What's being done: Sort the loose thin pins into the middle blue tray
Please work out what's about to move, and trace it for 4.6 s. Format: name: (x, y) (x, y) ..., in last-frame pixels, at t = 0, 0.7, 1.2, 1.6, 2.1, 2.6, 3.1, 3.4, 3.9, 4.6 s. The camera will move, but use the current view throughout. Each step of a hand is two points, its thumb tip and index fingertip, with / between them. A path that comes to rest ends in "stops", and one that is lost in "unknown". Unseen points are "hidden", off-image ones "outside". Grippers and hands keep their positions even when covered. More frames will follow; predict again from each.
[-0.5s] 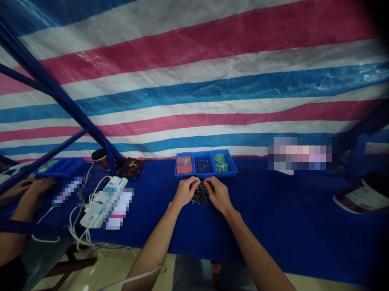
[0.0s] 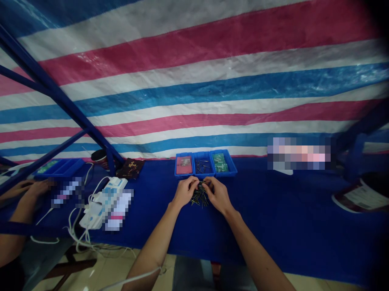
right hand: (205, 184)/(204, 182) (206, 183)/(204, 185) (207, 182)/(207, 190) (205, 184)/(204, 185) (206, 182)/(204, 185) (205, 182)/(203, 185) (204, 183)/(200, 184) (203, 184)/(199, 183) (203, 183)/(202, 188) (204, 183)/(202, 182)

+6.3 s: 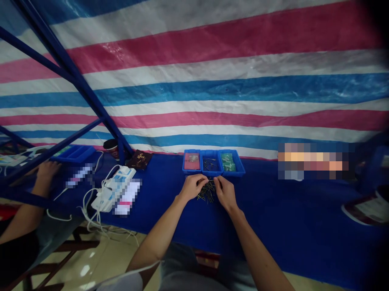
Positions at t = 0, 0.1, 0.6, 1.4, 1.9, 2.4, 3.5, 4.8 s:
thin dark pin: (211, 179) (211, 179) (217, 167) hidden hidden hidden hidden hidden
thin dark pin: hidden hidden hidden (216, 190) (209, 177) stops
right hand: (215, 178)/(215, 186) (215, 178)/(215, 186) (220, 168)/(218, 165) (218, 189)/(218, 186) (212, 177)/(213, 178) (212, 179)/(211, 179) (212, 179)/(210, 186) (212, 180)/(207, 180)

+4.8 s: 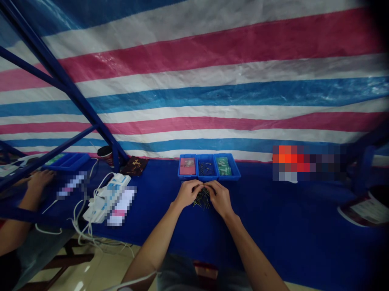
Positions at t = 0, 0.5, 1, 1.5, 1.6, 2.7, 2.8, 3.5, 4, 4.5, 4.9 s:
left hand: (203, 186)/(205, 188) (203, 186)/(205, 188) (202, 185)/(204, 187) (203, 185)/(204, 188) (203, 185)/(204, 187) (204, 186)/(204, 187) (203, 186)/(205, 186) (202, 184)/(202, 191) (201, 183)/(198, 193) (201, 183)/(198, 193) (202, 184)/(203, 190)

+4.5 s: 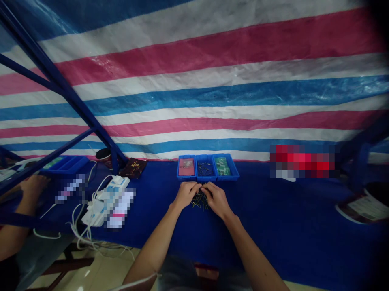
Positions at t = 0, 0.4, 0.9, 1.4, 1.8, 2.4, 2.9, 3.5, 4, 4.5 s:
left hand: (200, 184)/(197, 194) (201, 185)/(202, 191) (201, 185)/(203, 189) (200, 184)/(200, 191) (201, 185)/(201, 191) (201, 186)/(202, 189) (201, 184)/(201, 189) (201, 185)/(202, 188) stops

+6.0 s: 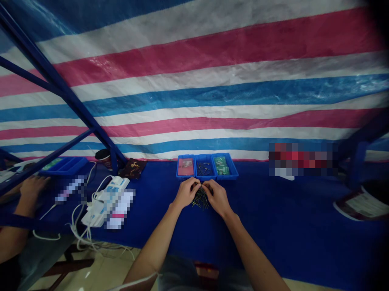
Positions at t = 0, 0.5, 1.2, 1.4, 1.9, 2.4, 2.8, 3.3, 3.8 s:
thin dark pin: (201, 184) (201, 185) (200, 185) (200, 185) (202, 186) (203, 186) (203, 184) (207, 165) hidden
left hand: (201, 184)/(201, 186) (200, 184)/(200, 189) (199, 182)/(196, 193) (199, 183)/(197, 193) (200, 184)/(202, 189) (201, 185)/(203, 189) (200, 184)/(201, 187) (195, 180)/(196, 183) (197, 181)/(196, 182)
right hand: (204, 186)/(203, 187) (204, 186)/(202, 188) (202, 188)/(200, 190) (202, 188)/(200, 191) (204, 186)/(203, 191) (204, 185)/(206, 196) (206, 184)/(203, 188) (211, 171)/(208, 164) (210, 192)/(208, 193)

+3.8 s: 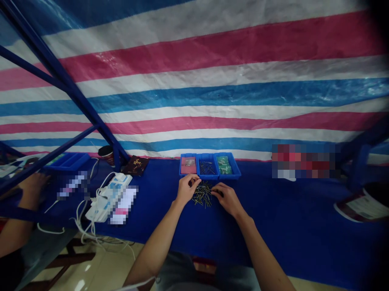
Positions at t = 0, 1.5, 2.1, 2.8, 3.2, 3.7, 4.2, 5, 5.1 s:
thin dark pin: (210, 192) (204, 184) stops
left hand: (200, 180)/(199, 180) (203, 183)/(204, 184) stops
right hand: (212, 191)/(210, 192) (205, 184)/(204, 186) (209, 186)/(204, 186) (210, 184)/(209, 190) (209, 185)/(207, 184) (210, 185)/(208, 187) (210, 184)/(209, 189) (213, 183)/(209, 184) (213, 183)/(210, 183)

